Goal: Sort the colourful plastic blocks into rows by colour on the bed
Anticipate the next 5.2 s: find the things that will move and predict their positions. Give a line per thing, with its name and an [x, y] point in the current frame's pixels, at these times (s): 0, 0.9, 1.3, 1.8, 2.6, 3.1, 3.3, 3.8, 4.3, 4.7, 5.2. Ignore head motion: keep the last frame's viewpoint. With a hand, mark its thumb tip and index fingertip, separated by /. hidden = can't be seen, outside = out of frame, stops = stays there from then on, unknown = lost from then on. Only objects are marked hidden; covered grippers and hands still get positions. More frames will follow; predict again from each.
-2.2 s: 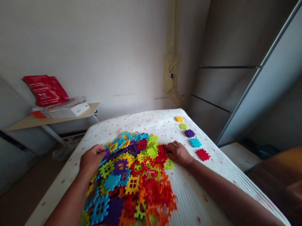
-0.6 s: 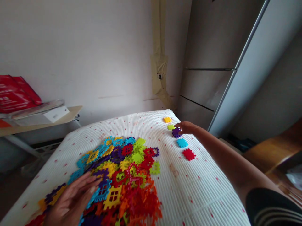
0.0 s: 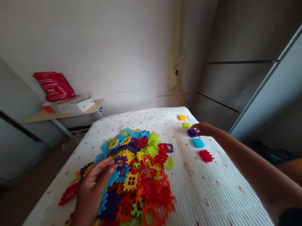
yellow window block: [114, 144] [114, 144] [115, 142] [121, 140] [126, 154] [128, 161] [128, 160] [127, 163] [166, 118] [173, 117] [172, 119]
left hand: [113, 167]/[110, 160] [114, 145]/[112, 144] [116, 147]/[116, 141] [121, 144]/[119, 140] [125, 160]/[123, 143] [127, 165]/[123, 152] stops
right hand: [197, 134]/[190, 129] [175, 146]/[170, 144] [172, 145]/[172, 146] [172, 145]/[172, 146] [173, 145]/[171, 145] [174, 145]/[172, 146] [171, 145]/[168, 144] [136, 168]/[126, 159] [169, 122]/[165, 114] [176, 120]/[172, 114] [175, 121]/[171, 119]

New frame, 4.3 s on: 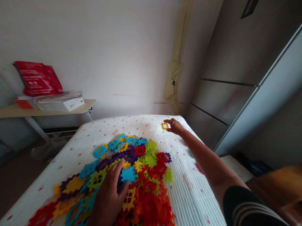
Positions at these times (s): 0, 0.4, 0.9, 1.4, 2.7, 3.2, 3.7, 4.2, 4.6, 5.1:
yellow window block: hidden hidden hidden hidden [137, 150] [168, 126] [170, 127] stops
left hand: [126, 178]/[122, 161] [124, 179]/[121, 162] [125, 179]/[121, 162] [114, 161]/[119, 157] [135, 145]/[131, 136] [123, 159]/[123, 153] [122, 165]/[123, 161] [117, 156]/[122, 152] [125, 136]/[123, 133] [123, 136]/[120, 134]
right hand: [168, 130]/[164, 121] [174, 129]/[169, 122] [173, 130]/[168, 127] [162, 136]/[158, 131] [140, 156]/[136, 144] [170, 130]/[166, 123] [173, 130]/[169, 124] [172, 129]/[166, 125] [162, 146]/[159, 146] [162, 146]/[160, 146]

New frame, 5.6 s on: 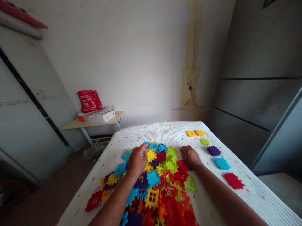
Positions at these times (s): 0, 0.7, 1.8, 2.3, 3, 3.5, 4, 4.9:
solid yellow block: [151, 156] [160, 176] hidden [199, 132] stops
yellow window block: hidden hidden hidden hidden hidden hidden [129, 152] [167, 164]
left hand: [144, 153]/[148, 145] [151, 172]/[156, 174] [152, 171]/[153, 167] [151, 169]/[153, 165] [123, 148]/[124, 147] [129, 151]/[126, 151] [129, 148]/[127, 148] [155, 165]/[159, 166]
right hand: [182, 152]/[180, 153] [167, 182]/[158, 164] unknown

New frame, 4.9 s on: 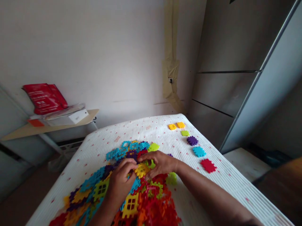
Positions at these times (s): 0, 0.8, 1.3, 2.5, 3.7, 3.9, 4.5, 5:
yellow window block: [142, 170] [160, 133] [170, 126] stops
yellow open frame block: hidden hidden hidden [130, 148] [132, 141] [142, 130] [164, 126] [163, 130]
left hand: [132, 169]/[137, 169] [134, 169]/[135, 161] [136, 170]/[138, 168] [134, 172]/[137, 173] stops
right hand: [147, 182]/[138, 161] [164, 139]/[157, 130] [175, 128]/[169, 124] [136, 152]/[133, 151] [133, 145]/[134, 137] [146, 135]/[143, 125] [167, 130]/[162, 122] [166, 133]/[161, 128]

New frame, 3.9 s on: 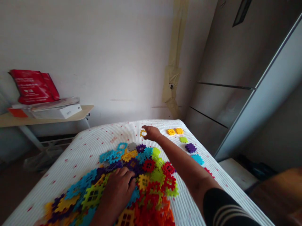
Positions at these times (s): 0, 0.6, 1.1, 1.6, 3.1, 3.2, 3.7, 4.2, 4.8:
yellow open frame block: [143, 133] [164, 131] [162, 134] [162, 135] hidden hidden hidden hidden hidden
right hand: [145, 138]/[143, 128] [166, 135]/[161, 126] [164, 138]/[160, 133] [140, 149]/[135, 145] [163, 137]/[160, 132] [163, 137]/[159, 132] [161, 138]/[157, 131] [132, 158]/[129, 152] [129, 158]/[131, 151]

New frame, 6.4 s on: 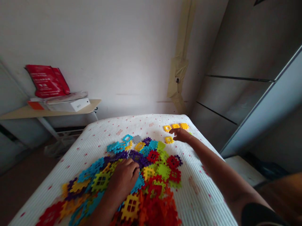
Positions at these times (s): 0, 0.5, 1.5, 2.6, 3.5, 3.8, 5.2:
yellow window block: [169, 139] [174, 128] [175, 126] [176, 126] [176, 126] hidden hidden
yellow window block: [139, 146] [139, 146] [139, 146] [154, 133] [174, 141] [178, 126] hidden
right hand: [175, 139]/[169, 133] [176, 134]/[171, 125] [178, 129]/[171, 122] [154, 134]/[153, 132] [174, 145]/[177, 139] [180, 131]/[177, 123] unknown

